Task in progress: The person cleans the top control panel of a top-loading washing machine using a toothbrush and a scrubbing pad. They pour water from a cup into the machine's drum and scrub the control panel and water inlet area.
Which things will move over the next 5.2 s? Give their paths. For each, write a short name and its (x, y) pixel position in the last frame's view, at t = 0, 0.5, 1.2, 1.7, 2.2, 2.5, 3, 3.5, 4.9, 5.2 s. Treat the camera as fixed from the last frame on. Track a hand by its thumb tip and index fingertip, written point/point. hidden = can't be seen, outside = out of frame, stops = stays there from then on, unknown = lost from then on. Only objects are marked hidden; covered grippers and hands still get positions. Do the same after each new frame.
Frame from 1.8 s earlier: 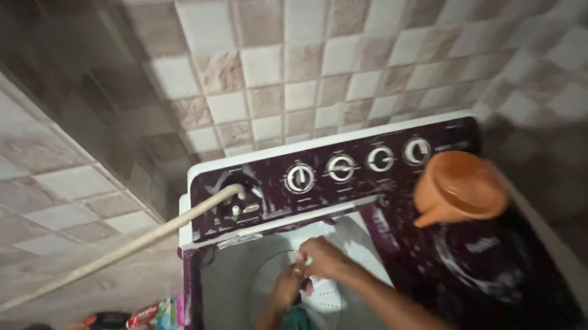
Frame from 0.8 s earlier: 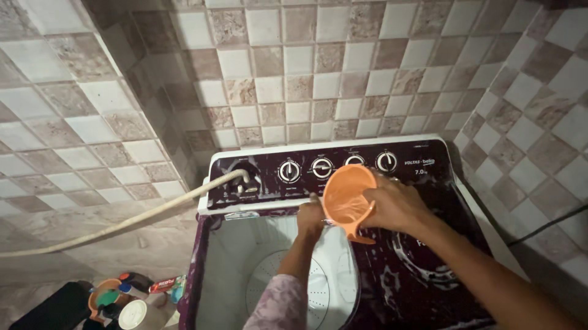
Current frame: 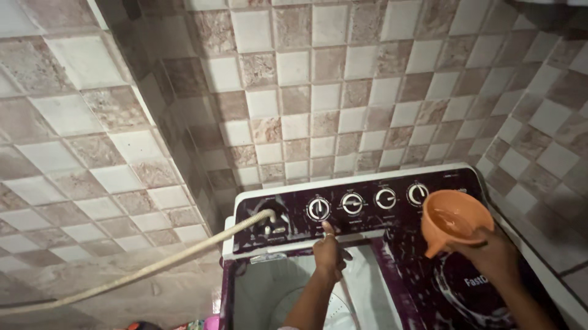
orange plastic mug: (455, 220) (419, 210) (350, 182) (341, 167) (425, 168) (499, 150) (513, 160) (383, 221) outside outside
white and green toothbrush: (347, 295) (298, 235) (199, 224) (184, 251) (348, 171) (385, 145) (427, 182) hidden outside outside
left hand: (326, 223)/(337, 245) (347, 208)/(346, 202) (277, 218)/(258, 185) (264, 234)/(233, 230) (399, 197)/(398, 178) (442, 180)/(436, 165) (462, 224)/(464, 218) (342, 231)/(341, 238) outside outside
right hand: (452, 246)/(474, 246) (420, 234)/(428, 210) (359, 202)/(359, 179) (347, 187)/(364, 171) (436, 177)/(431, 167) (499, 164)/(500, 157) (528, 181)/(530, 162) (413, 251)/(418, 230) outside outside

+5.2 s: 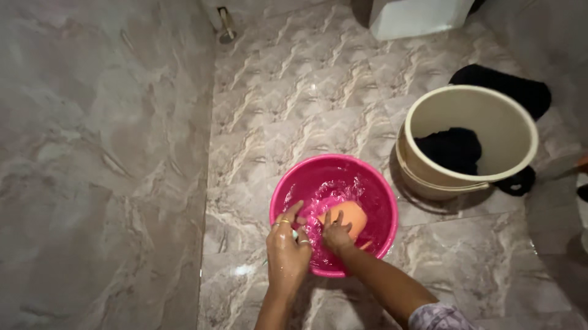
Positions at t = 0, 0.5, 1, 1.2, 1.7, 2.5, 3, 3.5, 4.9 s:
orange plastic mug: (346, 220) (358, 237) outside hidden hidden hidden hidden hidden hidden
left hand: (298, 232)/(300, 201) (325, 247)/(324, 218) outside unknown
right hand: (336, 233)/(335, 226) (367, 267)/(373, 257) outside unknown

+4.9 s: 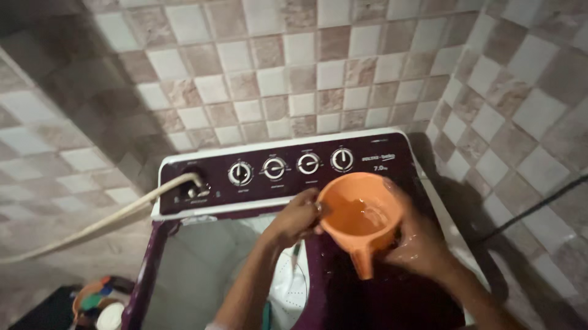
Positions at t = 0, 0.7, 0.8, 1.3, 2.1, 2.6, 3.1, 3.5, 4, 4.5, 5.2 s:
orange plastic mug: (361, 214) (387, 179) (389, 174) (380, 178) (380, 178) (380, 178) (380, 178) (380, 178) (380, 178) (380, 178) (380, 185)
white and green toothbrush: (295, 258) (338, 235) (326, 234) (290, 264) (293, 222) (301, 223) (297, 222) (311, 245) (358, 271) (334, 210) (377, 227)
left hand: (323, 198)/(330, 203) (344, 189)/(345, 189) (312, 165)/(330, 182) (271, 229)/(277, 224) (148, 278)/(154, 248) (152, 275)/(159, 245) (154, 276)/(160, 246) (150, 273)/(156, 246) (283, 263)/(286, 263) (293, 245)/(297, 241) (271, 190)/(278, 169)
right hand: (374, 258)/(391, 187) (393, 202)/(404, 186) (392, 201)/(405, 190) (297, 263)/(299, 267) (288, 232)/(282, 239) (292, 227)/(288, 233) (293, 237)/(294, 244) (308, 261)/(311, 274) (346, 287)/(356, 307) (348, 228)/(352, 236) (375, 232)/(384, 211)

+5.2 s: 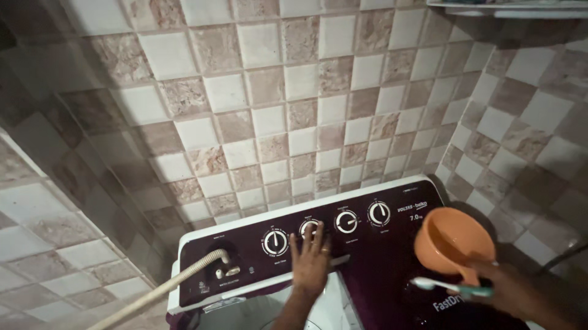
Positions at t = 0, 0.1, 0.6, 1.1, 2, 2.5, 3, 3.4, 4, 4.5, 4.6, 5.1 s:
orange plastic mug: (453, 243) (461, 252) (449, 242) stops
white and green toothbrush: (452, 287) (468, 296) (402, 221) (353, 204) (337, 206) (332, 210) (360, 201) (361, 197) (250, 228) (208, 250) (207, 239) (184, 236)
left hand: (326, 260)/(330, 235) (315, 261)/(325, 232) (329, 244)/(318, 211) (335, 242)/(313, 203) (337, 243)/(308, 206) (339, 243)/(302, 209) (331, 246)/(303, 211) (294, 253)/(275, 215) (205, 249)/(195, 244) (186, 273)/(189, 264) (185, 275)/(187, 265) (185, 279)/(189, 280)
right hand: (454, 294)/(452, 267) (472, 305)/(470, 275) (419, 214)/(436, 213) (362, 200)/(370, 196) (350, 202)/(371, 202) (346, 205)/(370, 207) (375, 210)/(355, 192) (361, 223)/(352, 208) (265, 246)/(261, 239) (230, 273)/(210, 250) (234, 264)/(213, 240) (202, 246)/(195, 235)

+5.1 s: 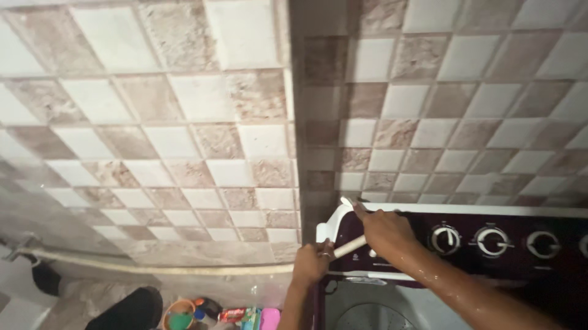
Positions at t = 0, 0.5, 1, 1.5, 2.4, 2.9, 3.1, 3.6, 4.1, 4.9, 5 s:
white and green toothbrush: (349, 204) (361, 207) (336, 210) (337, 210) (342, 211) (337, 214) (397, 203) (375, 172) (354, 202) (345, 200) (340, 204)
left hand: (331, 243)/(329, 244) (339, 241)/(329, 215) (343, 234)/(324, 210) (342, 237)/(329, 209) (339, 246)/(325, 211) (334, 251)/(338, 241) (337, 246)/(341, 238) (318, 241)/(321, 236) (331, 244)/(316, 212) (335, 244)/(317, 219) (337, 243)/(318, 217)
right hand: (370, 221)/(358, 206) (371, 201)/(372, 203) (343, 204)/(364, 189) (344, 208)/(363, 191) (351, 212)/(365, 193) (345, 221)/(358, 207) (334, 219)/(349, 207) (357, 215)/(370, 208) (356, 202)/(364, 199) (347, 199)/(358, 190) (340, 203)/(352, 194)

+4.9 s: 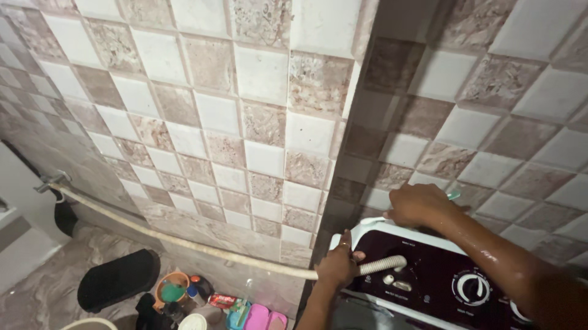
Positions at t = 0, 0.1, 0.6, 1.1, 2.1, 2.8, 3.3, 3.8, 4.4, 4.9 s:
white and green toothbrush: (384, 218) (377, 220) (387, 222) (372, 223) (373, 212) (330, 263) (339, 226) (338, 237) (340, 230) (341, 232)
left hand: (360, 260)/(345, 230) (362, 261)/(346, 229) (362, 256)/(342, 230) (358, 263)/(343, 232) (342, 268)/(323, 263) (333, 289)/(323, 278) (327, 295)/(325, 263) (328, 299)/(327, 262) (331, 294)/(329, 275) (334, 296)/(331, 264)
right hand: (386, 217)/(400, 211) (378, 220)/(392, 214) (392, 221)/(409, 218) (377, 225)/(391, 218) (351, 228)/(351, 224) (333, 271)/(328, 258) (339, 238)/(341, 238) (335, 254)/(336, 254) (330, 247)/(335, 246) (329, 250)/(334, 246)

